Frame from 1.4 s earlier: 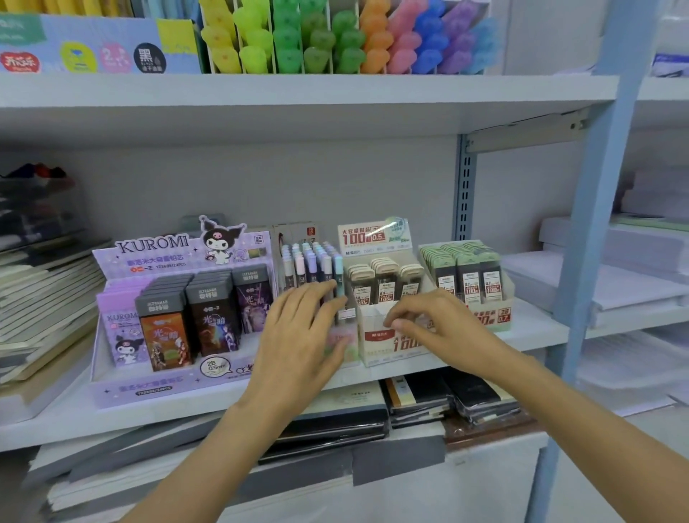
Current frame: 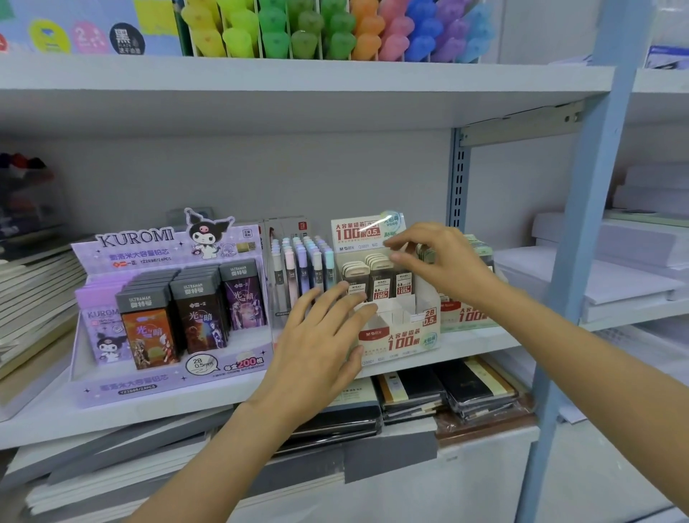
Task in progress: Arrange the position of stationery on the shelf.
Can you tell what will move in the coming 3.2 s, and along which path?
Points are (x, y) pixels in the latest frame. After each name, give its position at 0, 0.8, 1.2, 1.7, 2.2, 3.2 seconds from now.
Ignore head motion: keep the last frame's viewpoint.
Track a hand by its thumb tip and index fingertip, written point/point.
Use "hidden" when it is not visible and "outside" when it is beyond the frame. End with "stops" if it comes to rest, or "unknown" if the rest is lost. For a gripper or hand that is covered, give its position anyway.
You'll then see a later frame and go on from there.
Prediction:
white display box of pencil leads: (383, 295) (383, 294) (384, 292) (378, 283) (375, 281) (376, 273)
left hand: (357, 345)/(367, 308) (349, 341)/(358, 304) (360, 342)/(358, 300) (413, 342)/(411, 295) (412, 341)/(407, 296) (458, 282)/(420, 230)
right hand: (389, 254)/(383, 242) (384, 268)/(373, 235) (404, 271)/(394, 242) (460, 305)/(453, 288) (455, 304)/(448, 298) (484, 244)/(470, 220)

